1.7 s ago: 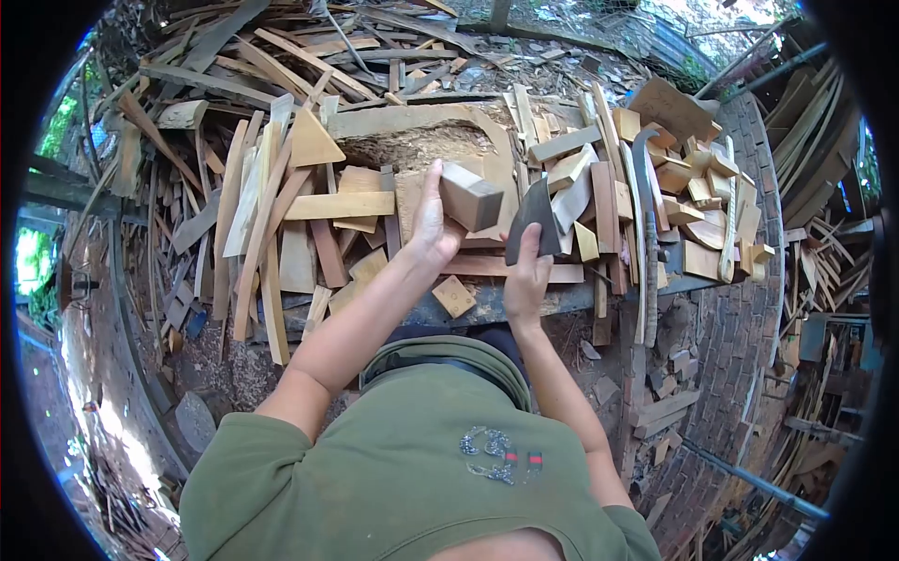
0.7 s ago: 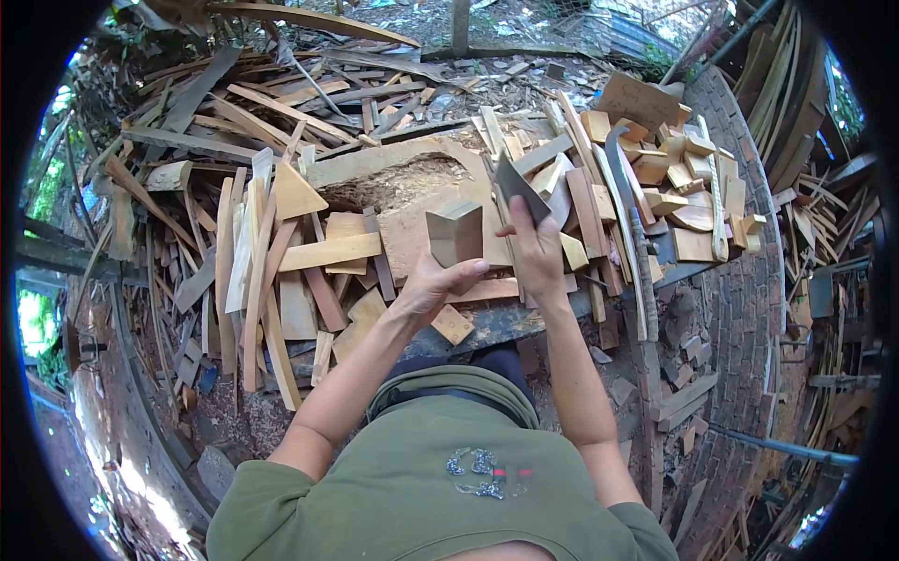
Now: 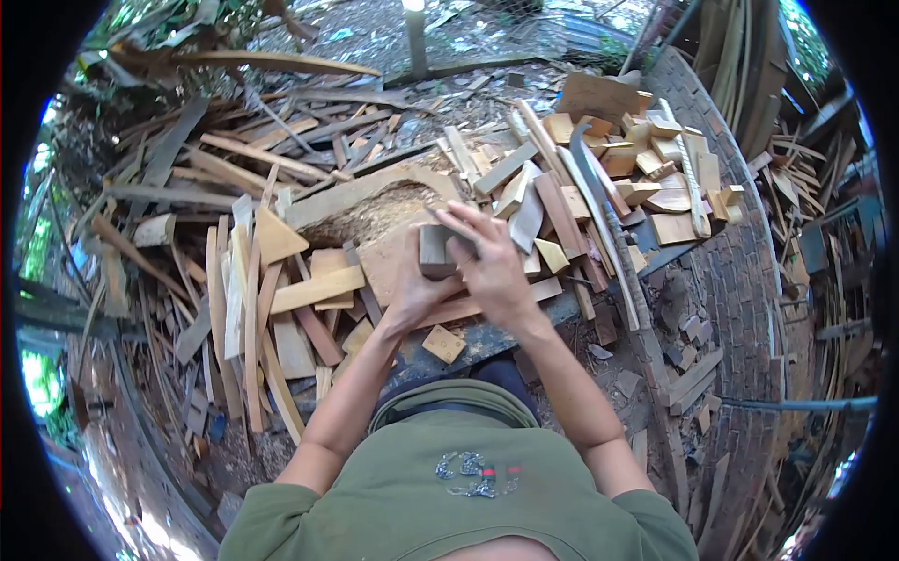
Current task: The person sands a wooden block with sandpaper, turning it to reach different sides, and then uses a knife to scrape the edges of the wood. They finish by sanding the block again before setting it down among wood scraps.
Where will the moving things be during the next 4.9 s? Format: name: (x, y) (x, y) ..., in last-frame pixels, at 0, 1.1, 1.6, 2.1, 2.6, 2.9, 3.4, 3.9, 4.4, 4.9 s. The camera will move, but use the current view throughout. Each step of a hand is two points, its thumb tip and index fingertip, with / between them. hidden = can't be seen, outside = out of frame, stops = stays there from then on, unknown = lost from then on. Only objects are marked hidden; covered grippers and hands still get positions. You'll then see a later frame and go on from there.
small rectangular wooden block: (437, 250) (435, 242) (457, 245) (452, 245) (441, 248) (440, 251) (447, 271) (423, 262) (418, 243) (420, 239)
dark sandpaper sheet: (464, 238) (463, 270) (491, 238) (485, 242) (466, 258) (466, 263) (491, 245) (443, 278) (448, 255) (454, 230)
left hand: (464, 271)/(439, 232) (477, 268)/(443, 235) (483, 265)/(453, 229) (469, 272)/(442, 234) (461, 273)/(433, 230) (462, 275)/(429, 232) (454, 277)/(461, 245) (409, 238)/(439, 231) (452, 256)/(411, 219) (451, 251)/(412, 219)
right hand: (451, 251)/(443, 218) (450, 294)/(450, 249) (476, 255)/(476, 221) (474, 248)/(475, 216) (461, 265)/(459, 230) (455, 272)/(450, 236) (494, 247)/(472, 252) (445, 289)/(437, 252) (438, 260)/(436, 226) (449, 237)/(446, 210)

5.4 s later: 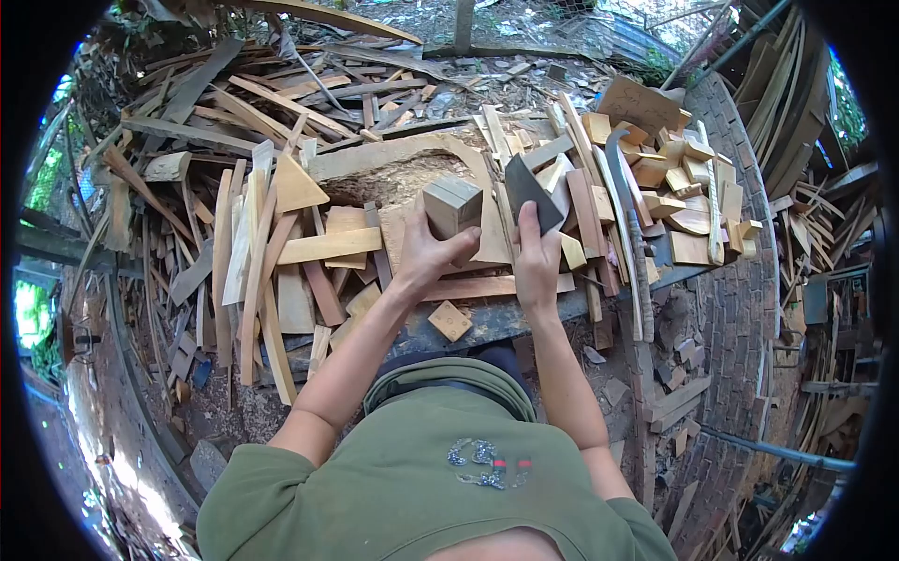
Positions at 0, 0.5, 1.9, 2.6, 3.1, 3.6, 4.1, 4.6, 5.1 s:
small rectangular wooden block: (452, 209) (464, 209) (473, 208) (470, 221) (455, 206) (476, 235) (445, 231) (443, 215) (457, 213)
dark sandpaper sheet: (531, 195) (505, 195) (514, 183) (517, 199) (485, 232) (511, 197) (515, 203) (489, 218) (500, 210)
left hand: (478, 235)/(454, 196) (487, 225)/(446, 181) (485, 228)/(451, 179) (483, 226)/(476, 191) (487, 230)/(460, 181) (496, 269)/(485, 213) (442, 205)/(455, 207) (468, 216)/(441, 188) (479, 219)/(450, 189)
right hand: (527, 206)/(507, 201) (497, 203)/(502, 187) (505, 191)/(498, 187) (517, 204)/(494, 205) (472, 238)/(477, 200) (511, 206)/(498, 217) (507, 213)/(492, 213) (481, 225)/(479, 196) (490, 222)/(492, 197)

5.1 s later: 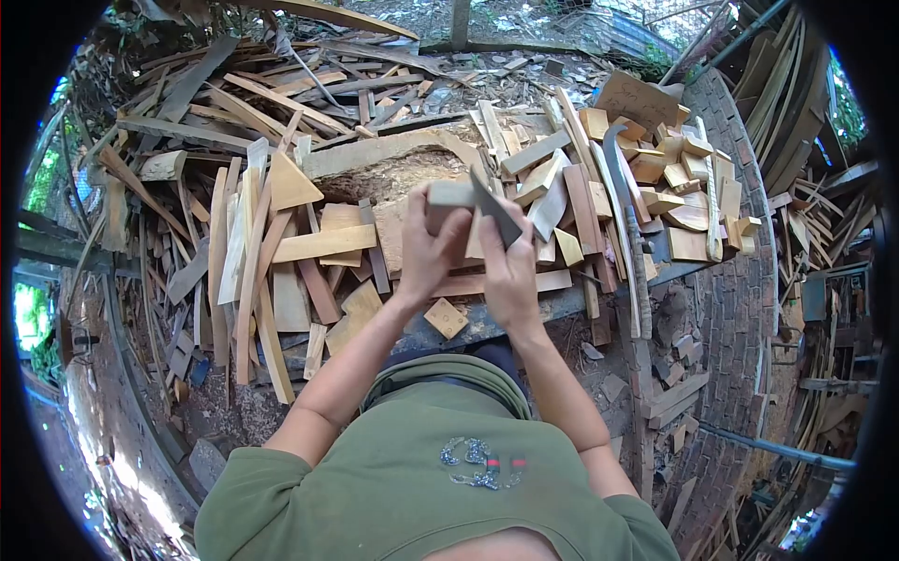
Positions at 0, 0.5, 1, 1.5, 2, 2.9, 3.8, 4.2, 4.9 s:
small rectangular wooden block: (449, 210) (460, 213) (450, 202) (465, 216) (446, 196) (442, 226) (462, 231) (457, 233) (457, 247)
dark sandpaper sheet: (493, 208) (503, 196) (488, 210) (504, 189) (476, 226) (497, 220) (485, 224) (477, 227) (520, 204)
left hand: (472, 217)/(443, 186) (480, 220)/(449, 186) (477, 205)/(442, 177) (473, 216)/(449, 190) (450, 192)/(449, 183) (472, 237)/(458, 208) (484, 259)/(463, 216) (482, 251)/(458, 216) (474, 242)/(469, 216)
right hand: (482, 220)/(485, 195) (493, 207)/(489, 196) (483, 221)/(479, 193) (495, 203)/(488, 187) (470, 240)/(470, 201) (496, 234)/(485, 227) (476, 235)/(474, 208) (470, 231)/(470, 203) (525, 206)/(509, 237)

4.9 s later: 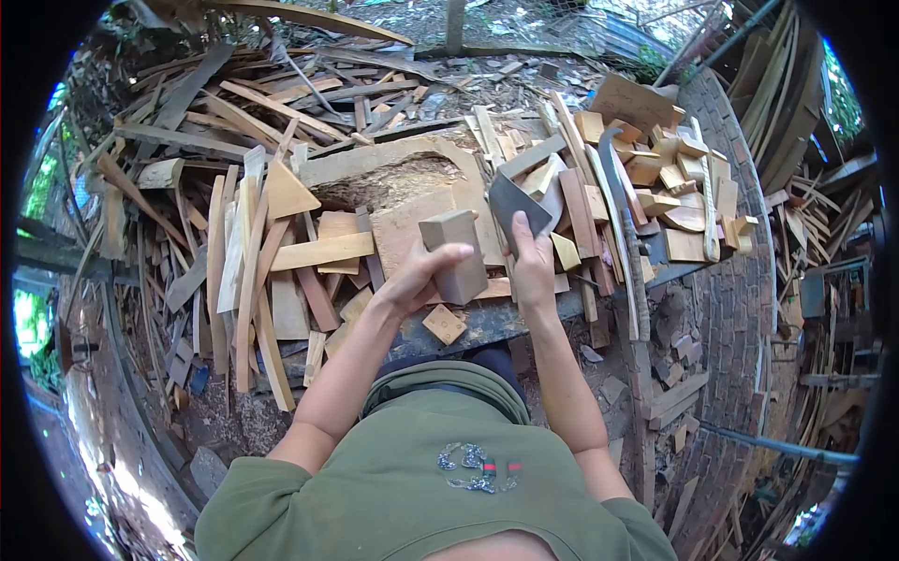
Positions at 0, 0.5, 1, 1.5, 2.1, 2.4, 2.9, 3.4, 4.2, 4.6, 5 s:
small rectangular wooden block: (454, 255) (442, 246) (446, 252) (462, 249) (461, 249) (464, 246) (476, 244) (466, 251) (471, 242) (489, 265) (463, 253)
dark sandpaper sheet: (515, 210) (497, 223) (499, 218) (497, 229) (497, 230) (497, 231) (502, 220) (500, 234) (509, 214) (513, 208) (525, 242)
left hand: (470, 249)/(466, 223) (422, 218)/(457, 220) (465, 237)/(450, 214) (461, 228)/(456, 214) (466, 226)/(454, 212) (474, 232)/(457, 213) (493, 244)/(462, 208) (464, 218)/(462, 210) (472, 223)/(456, 204) (477, 231)/(490, 228) (451, 218)/(484, 237)
right hand: (521, 213)/(505, 244) (501, 232)/(486, 251) (498, 230)/(491, 216) (489, 241)/(497, 227) (497, 237)/(493, 230) (497, 240)/(489, 232) (502, 228)/(494, 236) (501, 241)/(491, 235) (505, 225)/(494, 209) (528, 213)/(506, 226) (543, 235)/(519, 239)

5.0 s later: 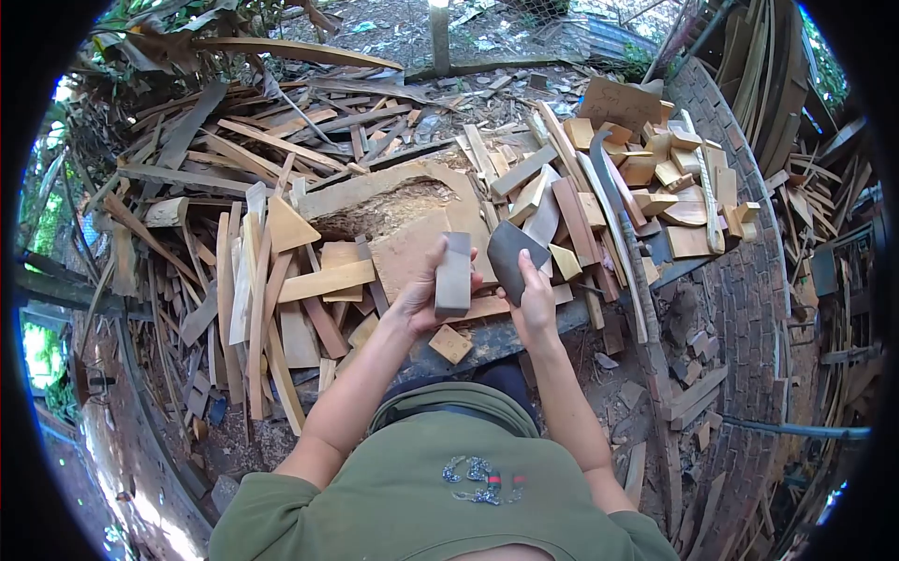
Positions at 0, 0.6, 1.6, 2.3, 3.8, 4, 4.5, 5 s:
small rectangular wooden block: (454, 273) (467, 261) (451, 278) (452, 256) (470, 260) (461, 263) (453, 274) (448, 269)
dark sandpaper sheet: (514, 257) (483, 259) (528, 243) (484, 241) (497, 209) (522, 227) (462, 230) (454, 226)
left hand: (438, 241)/(474, 255) (481, 278)/(463, 242) (444, 261)/(468, 258) (488, 270)/(438, 225) (485, 278)/(445, 219) (483, 272)/(451, 226) (429, 240)/(461, 236) (427, 233)/(450, 228)
right hand: (530, 249)/(508, 255) (475, 268)/(478, 239) (531, 250)/(509, 269) (465, 261)/(476, 221) (495, 217)/(489, 216) (526, 229)/(513, 228) (455, 253)/(453, 220) (449, 254)/(455, 216)

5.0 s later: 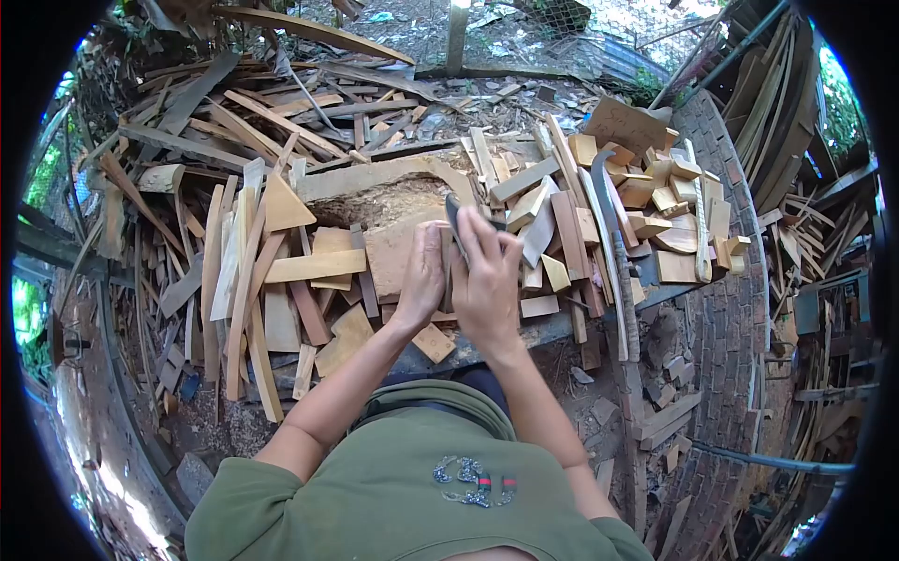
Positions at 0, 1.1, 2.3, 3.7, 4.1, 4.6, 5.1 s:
small rectangular wooden block: (447, 266) (444, 276) (441, 270) (467, 263) (457, 261) (454, 271) (479, 278)
dark sandpaper sheet: (461, 224) (493, 234) (464, 240) (506, 243) (497, 250) (512, 254) (512, 245)
left hand: (431, 228)/(453, 227) (442, 246)/(457, 254) (420, 232)/(443, 241) (491, 273)/(466, 245) (476, 270)/(450, 241) (464, 249)/(470, 251) (489, 290)/(462, 237)
right hand: (452, 251)/(463, 215) (499, 243)/(496, 234) (451, 246)/(463, 220) (503, 252)/(494, 250) (496, 257)/(491, 256) (529, 249)/(504, 250) (518, 251)/(485, 256)

